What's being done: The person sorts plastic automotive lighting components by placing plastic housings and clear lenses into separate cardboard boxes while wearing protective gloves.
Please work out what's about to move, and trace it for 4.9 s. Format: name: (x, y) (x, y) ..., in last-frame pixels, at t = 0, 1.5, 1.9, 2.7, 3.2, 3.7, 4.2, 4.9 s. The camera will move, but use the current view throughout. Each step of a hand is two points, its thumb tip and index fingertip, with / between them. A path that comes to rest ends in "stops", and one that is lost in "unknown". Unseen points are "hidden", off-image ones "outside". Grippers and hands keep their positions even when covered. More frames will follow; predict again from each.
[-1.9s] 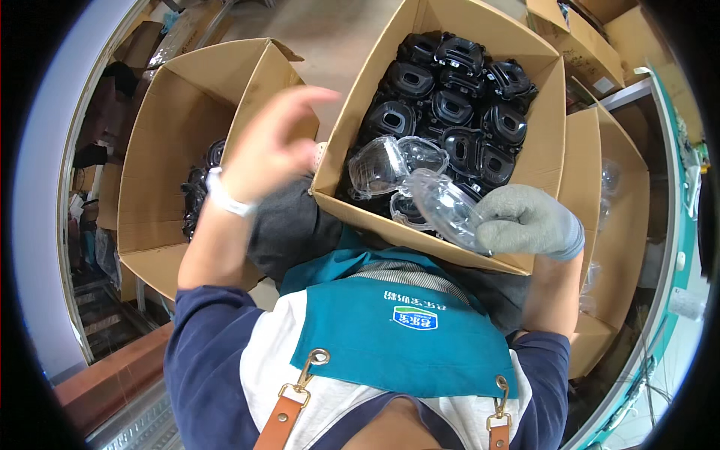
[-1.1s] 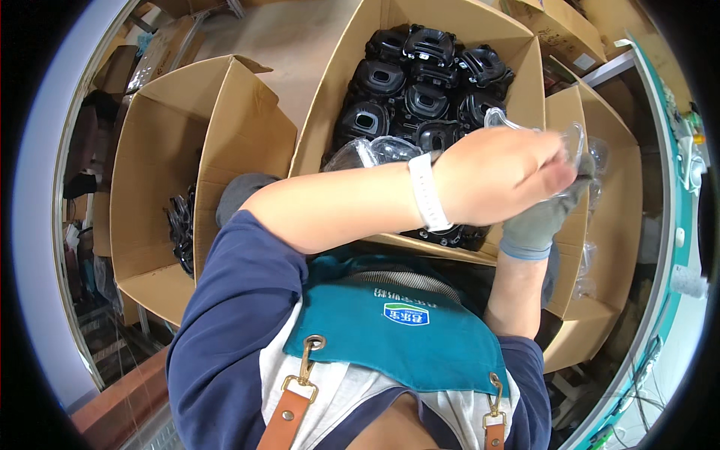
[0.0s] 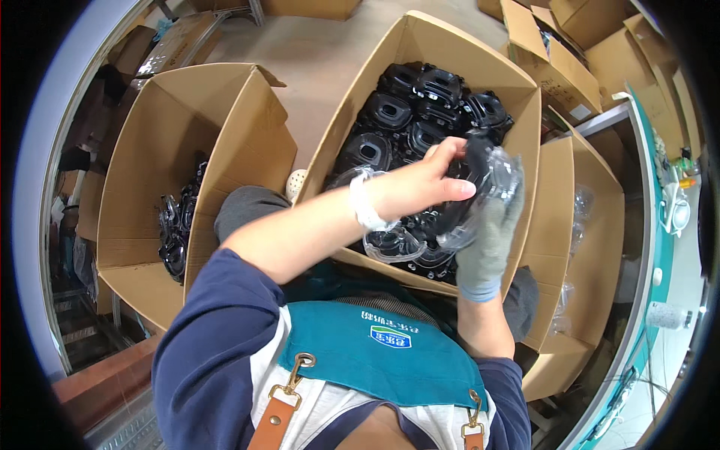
clear plastic lens: (491, 193) (420, 156) (393, 145) (397, 156) (406, 184) (396, 179) (176, 128) hidden
black plastic lamp housing: (467, 186) (426, 162) (423, 149) (409, 144) (421, 171) (415, 170) (174, 126) hidden
clear plastic lens: (351, 180) (351, 180) (351, 180) (351, 180) (351, 180) (351, 180) (351, 180) (357, 200)
left hand: (470, 189)/(473, 148) (350, 129)/(394, 124) (338, 108)/(375, 96) (326, 110)/(356, 102) (337, 118)/(368, 120) (323, 123)/(362, 129) (145, 120)/(155, 125) (331, 184)/(337, 159)
right hand: (482, 195)/(511, 163) (387, 175)/(477, 136) (412, 194)/(417, 174) (446, 187)/(448, 170) (462, 197)/(465, 174) (403, 212)/(450, 186) (387, 194)/(405, 159) (372, 206)/(381, 190)

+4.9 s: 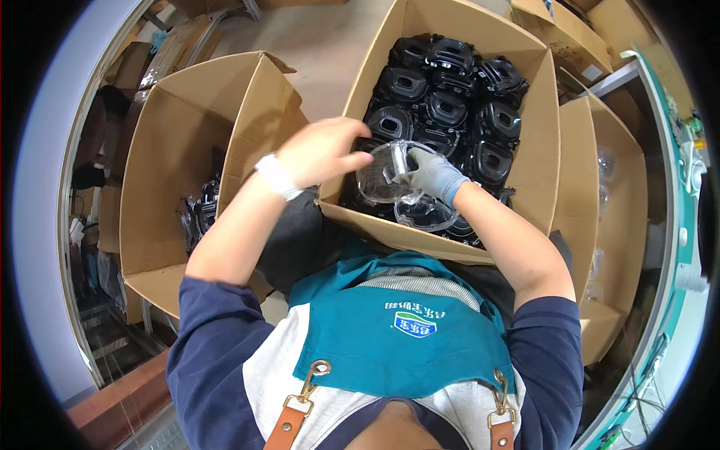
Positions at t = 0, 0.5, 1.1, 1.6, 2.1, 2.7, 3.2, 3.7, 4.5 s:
clear plastic lens: (385, 173) (381, 181) (444, 146) (625, 170) (627, 176) (552, 187) (573, 166) (561, 164) (557, 166)
black plastic lamp housing: (468, 210) (468, 210) (468, 210) (468, 210) (502, 200) (531, 154) (530, 168) (524, 156) (520, 163)
left hand: (358, 158)/(361, 132) (381, 192)/(401, 152) (441, 150)/(429, 141) (509, 179)/(500, 171) (504, 181)/(501, 163) (509, 100)/(494, 75) (556, 190)/(510, 114) (538, 160)/(526, 122) (545, 164)/(522, 114)
right hand: (400, 178)/(407, 162) (503, 141)/(493, 147) (479, 214)/(511, 131) (647, 207)/(627, 144) (626, 194)/(624, 158) (570, 162)/(536, 134) (533, 178)/(547, 143) (529, 182)/(556, 141) (529, 187)/(551, 141)

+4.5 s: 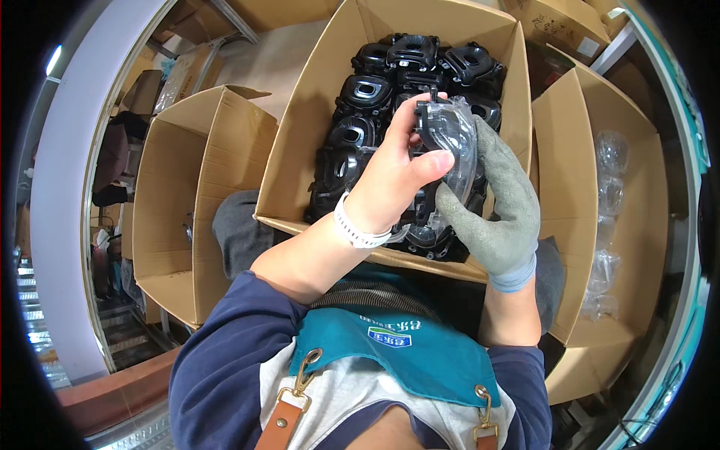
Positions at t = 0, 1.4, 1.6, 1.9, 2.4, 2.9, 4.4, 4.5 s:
clear plastic lens: (452, 152) (440, 155) (462, 143) (451, 152) (371, 131) (339, 144) (207, 123) (174, 158)
black plastic lamp housing: (433, 157) (430, 166) (448, 149) (435, 158) (368, 135) (359, 147) (213, 136) (170, 156)
left hand: (449, 153)/(439, 97) (430, 135)/(449, 109) (459, 161)/(457, 103) (452, 182)/(455, 130) (306, 99)/(351, 89) (294, 113)/(328, 99) (158, 124)/(180, 120) (169, 155)/(165, 161)
right hand: (452, 187)/(472, 122) (438, 182)/(475, 125) (458, 188)/(493, 127) (410, 180)/(476, 122) (410, 156)/(401, 136) (336, 189)/(349, 173) (387, 168)/(408, 123) (421, 232)/(426, 195)

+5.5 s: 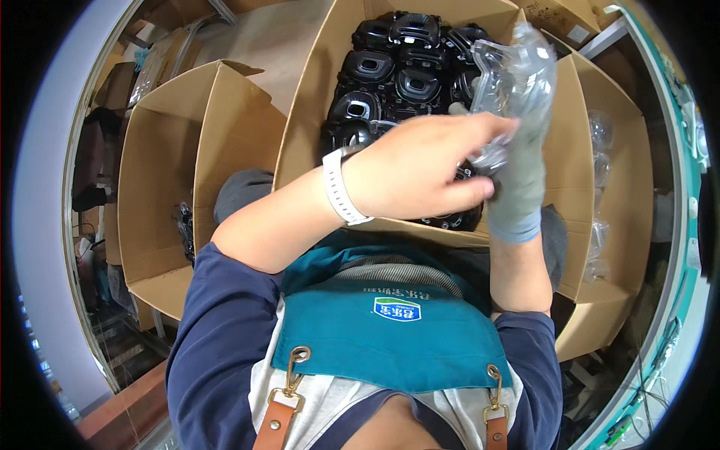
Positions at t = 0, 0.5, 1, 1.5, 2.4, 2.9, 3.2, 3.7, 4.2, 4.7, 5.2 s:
clear plastic lens: (512, 96) (595, 127) (476, 125) (434, 120) (463, 129) (476, 113) (431, 113) (432, 130) (428, 155) (365, 138) (375, 135)
black plastic lamp housing: hidden (466, 202) (470, 62) (442, 91) (464, 135) (489, 113) (464, 117) (453, 116) (447, 138) (363, 129) (391, 137)
left hand: (482, 185)/(513, 128) (483, 191)/(464, 181) (452, 117)/(460, 106) (398, 63)/(473, 84) (497, 116)/(463, 69) (416, 101)/(458, 86) (383, 64)/(435, 57) (346, 70)/(403, 73) (366, 86)/(412, 100) (308, 80)/(343, 83) (339, 87)/(373, 103)
right hand: (502, 119)/(513, 82) (621, 153)/(609, 118) (537, 122)/(496, 99) (455, 182)/(519, 99) (507, 135)/(490, 92) (463, 147)/(548, 110) (503, 152)/(524, 120) (532, 135)/(530, 116) (491, 156)/(493, 138) (645, 246)/(644, 166) (402, 192)/(422, 138)

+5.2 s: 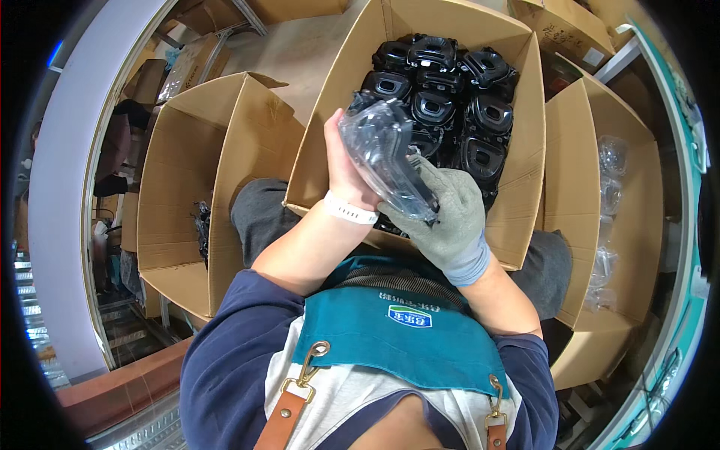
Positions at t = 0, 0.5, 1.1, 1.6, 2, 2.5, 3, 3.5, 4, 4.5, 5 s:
clear plastic lens: (382, 155) (368, 193) (179, 187) hidden hidden hidden hidden hidden hidden hidden hidden
black plastic lamp housing: (394, 157) (374, 181) (175, 183) hidden hidden hidden hidden hidden hidden hidden hidden
clear plastic lens: hidden hidden (389, 172) (358, 176) (466, 172) (445, 148) (511, 165) (475, 162) (433, 177) (412, 120) (388, 114)
black plastic lamp housing: (359, 165) (359, 165) (359, 165) (359, 165) (359, 165) (363, 168) (368, 171) (385, 166) (417, 156) (344, 123) (323, 125)
left hand: (346, 110)/(376, 126) (284, 172)/(338, 149) (191, 180)/(179, 183) (323, 215)/(325, 149) (449, 256)/(463, 200) (448, 136)/(459, 136) (375, 166)/(391, 138) (393, 162)/(393, 159) (476, 114)/(481, 103) (395, 146)/(391, 92) (391, 140)/(367, 79)
right hand: (399, 208)/(417, 159) (375, 238)/(420, 194) (403, 191)/(399, 158) (401, 206)/(385, 195) (501, 185)/(488, 146) (485, 143)/(442, 149) (564, 177)/(512, 129) (451, 167)/(474, 117) (396, 169)/(413, 113) (418, 139)/(413, 101) (375, 136)/(416, 90)

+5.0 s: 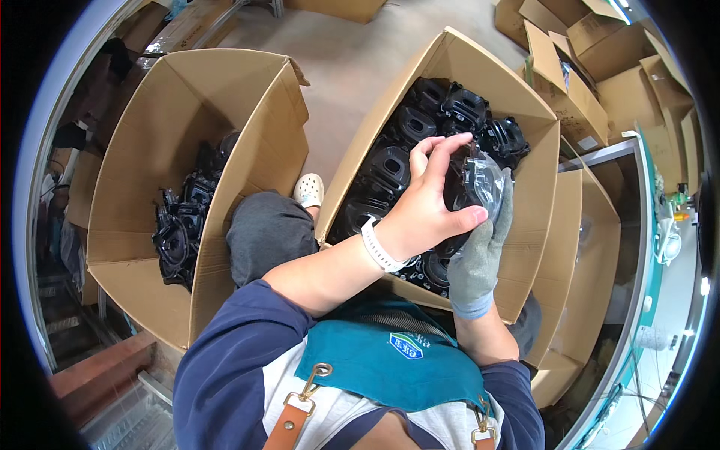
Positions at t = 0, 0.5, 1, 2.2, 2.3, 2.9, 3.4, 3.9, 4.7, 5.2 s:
clear plastic lens: (481, 189) (468, 195) (481, 184) (440, 228) (445, 230) (447, 233) (439, 244) (161, 167) hidden hidden
black plastic lamp housing: (461, 197) (455, 200) (495, 193) (481, 222) (483, 225) (480, 229) (482, 246) (160, 159) hidden hidden
left hand: (480, 216)/(464, 140) (474, 202)/(469, 142) (428, 186)/(452, 172) (372, 156)/(411, 175) (375, 158)/(412, 179) (389, 173)/(415, 187) (371, 204)/(393, 192) (166, 160)/(157, 163) (366, 250)/(363, 247) (359, 247)/(336, 247)
right hand: (477, 211)/(505, 173) (486, 201)/(490, 164) (459, 217)/(504, 170) (493, 247)/(485, 236) (498, 252)/(490, 244) (494, 265)/(485, 244) (460, 336)/(498, 217) (589, 306)/(601, 289) (588, 266)/(574, 257) (551, 257)/(538, 254)

